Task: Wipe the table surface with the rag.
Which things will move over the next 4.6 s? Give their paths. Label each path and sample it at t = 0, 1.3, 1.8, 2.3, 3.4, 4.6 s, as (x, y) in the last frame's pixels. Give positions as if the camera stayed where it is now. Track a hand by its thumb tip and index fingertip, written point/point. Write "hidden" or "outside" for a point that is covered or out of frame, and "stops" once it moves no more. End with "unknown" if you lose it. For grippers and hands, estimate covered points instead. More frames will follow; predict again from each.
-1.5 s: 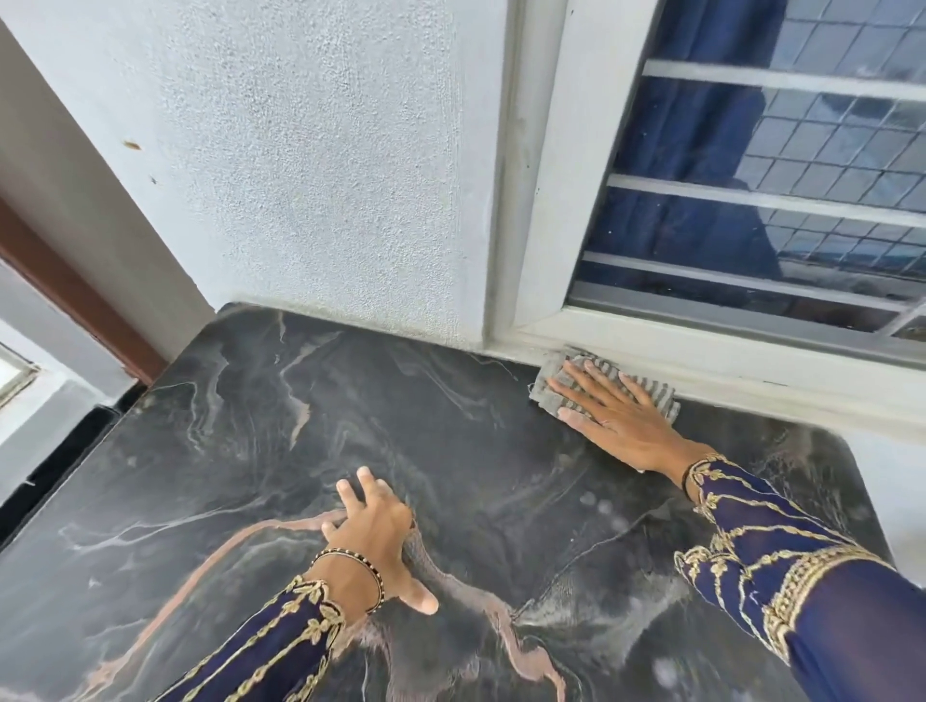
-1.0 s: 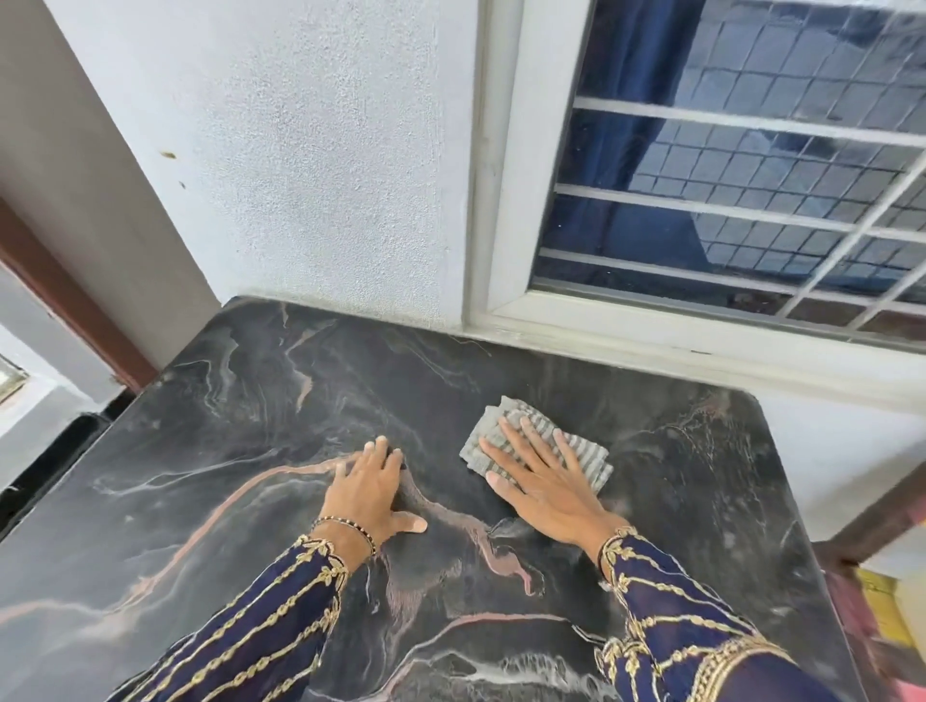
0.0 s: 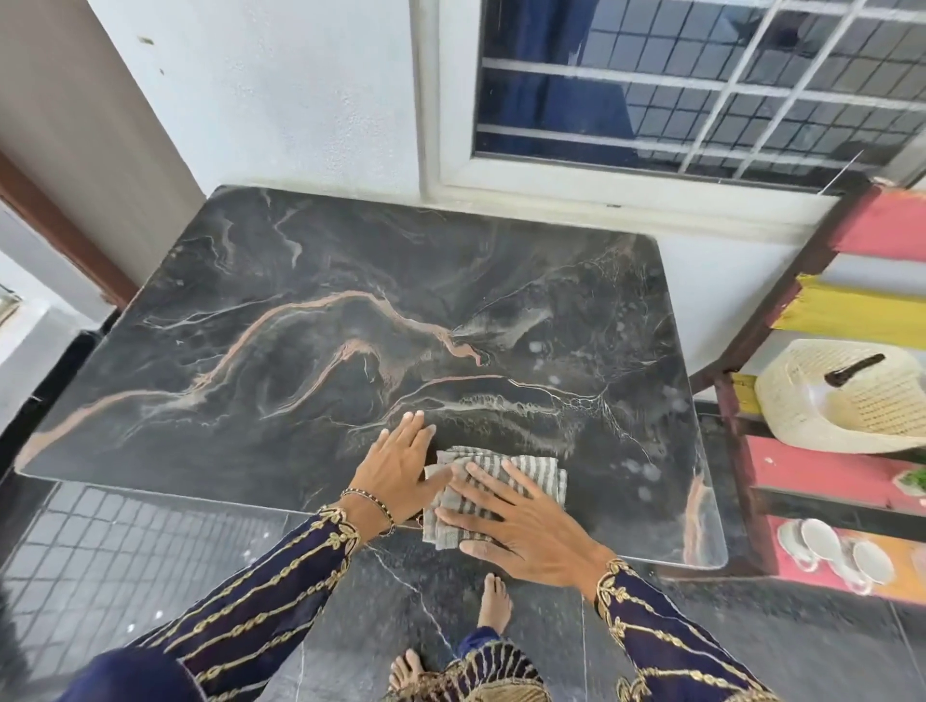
grey striped rag: (492, 496) (529, 254) (563, 279) (560, 386) (633, 476) (600, 271)
left hand: (451, 461)/(432, 420) (508, 349)/(461, 288) (513, 347)/(457, 292) (533, 389)/(510, 352) (586, 438)/(564, 400) (608, 345)/(546, 286)
right hand: (467, 536)/(440, 499) (517, 245)/(504, 224) (548, 277)/(539, 252) (544, 406)/(529, 372) (651, 506)/(625, 470) (615, 261)/(592, 248)

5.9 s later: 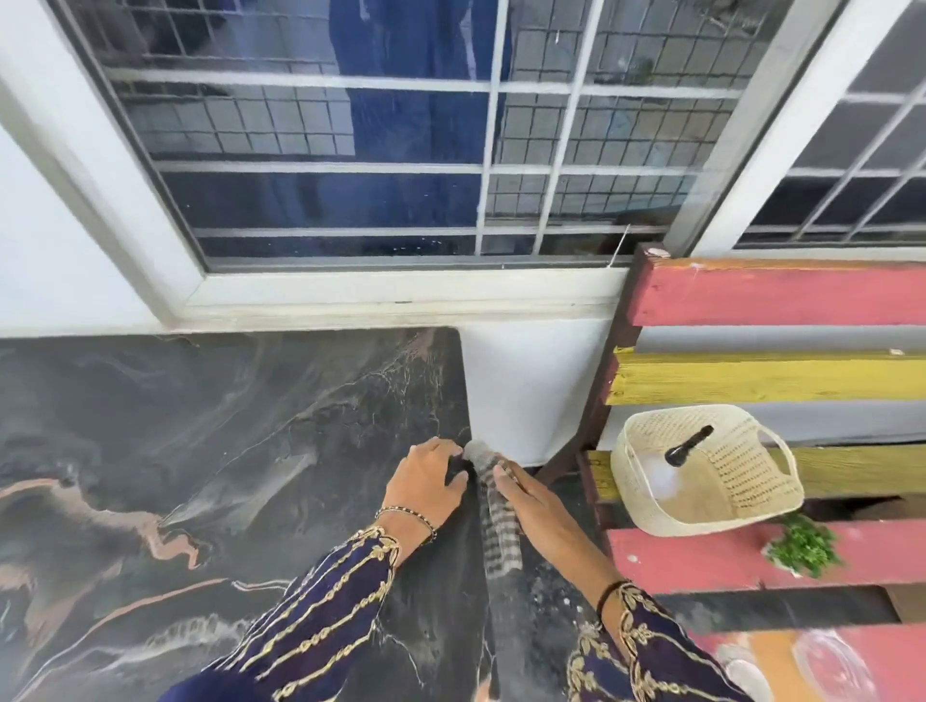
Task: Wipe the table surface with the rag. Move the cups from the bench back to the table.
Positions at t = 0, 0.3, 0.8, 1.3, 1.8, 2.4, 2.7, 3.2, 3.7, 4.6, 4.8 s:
grey striped rag: (495, 514) (592, 520) (718, 471) (699, 472) stops
white cup: (741, 674) (741, 674) (741, 674) (741, 674) (689, 669) (654, 582) (517, 535) (64, 589) outside stops
white cup: (740, 687) (740, 687) (740, 687) (740, 687) (731, 682) (711, 588) (581, 544) (149, 591) (72, 612) (86, 611) (86, 611)
left hand: (464, 470)/(460, 450) (570, 478)/(563, 462) (656, 514)/(649, 509) (686, 605)/(673, 587) (670, 654)/(653, 634) (632, 562)/(610, 560) (493, 518)/(474, 515) (17, 579)/(46, 550) outside (291, 538)/(270, 521) (514, 537)/(490, 511)
right hand: (493, 466)/(493, 447) (630, 464)/(618, 461) (782, 424)/(763, 439) (778, 536)/(776, 531) outside/(722, 648) (690, 605)/(703, 553) (551, 572)/(576, 509) (107, 640)/(165, 556) (23, 661)/(93, 575) (309, 593)/(353, 529) (506, 577)/(525, 530)

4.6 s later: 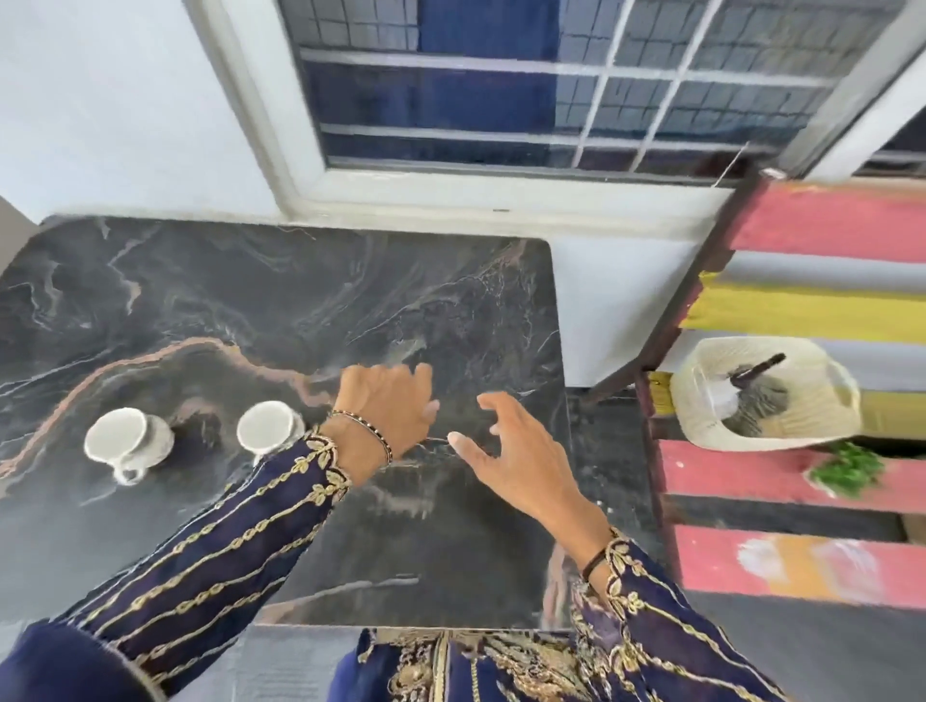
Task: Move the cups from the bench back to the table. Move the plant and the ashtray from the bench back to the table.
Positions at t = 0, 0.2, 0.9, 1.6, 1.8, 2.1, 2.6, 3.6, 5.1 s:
small green potted plant: (846, 470) (846, 470) (846, 470) (848, 486) (819, 489) (746, 462) (494, 425) (306, 299) (102, 242)
clear glass ashtray: (848, 569) (848, 569) (848, 569) (846, 554) (838, 547) (779, 513) (542, 491) (389, 311) (341, 242)
left hand: (441, 389)/(419, 377) (614, 413)/(590, 394) (838, 478)/(858, 455) (837, 484)/(859, 470) (811, 487)/(832, 471) (741, 469)/(755, 439) (479, 440)/(491, 397) (294, 307)/(297, 276) (90, 249)/(91, 220)
right hand: (452, 432)/(478, 394) (601, 444)/(614, 414) (834, 537)/(849, 515) (814, 565)/(832, 530) (802, 558)/(821, 518) (741, 530)/(757, 478) (514, 513)/(527, 425) (385, 345)/(407, 286) (97, 281)/(123, 227)

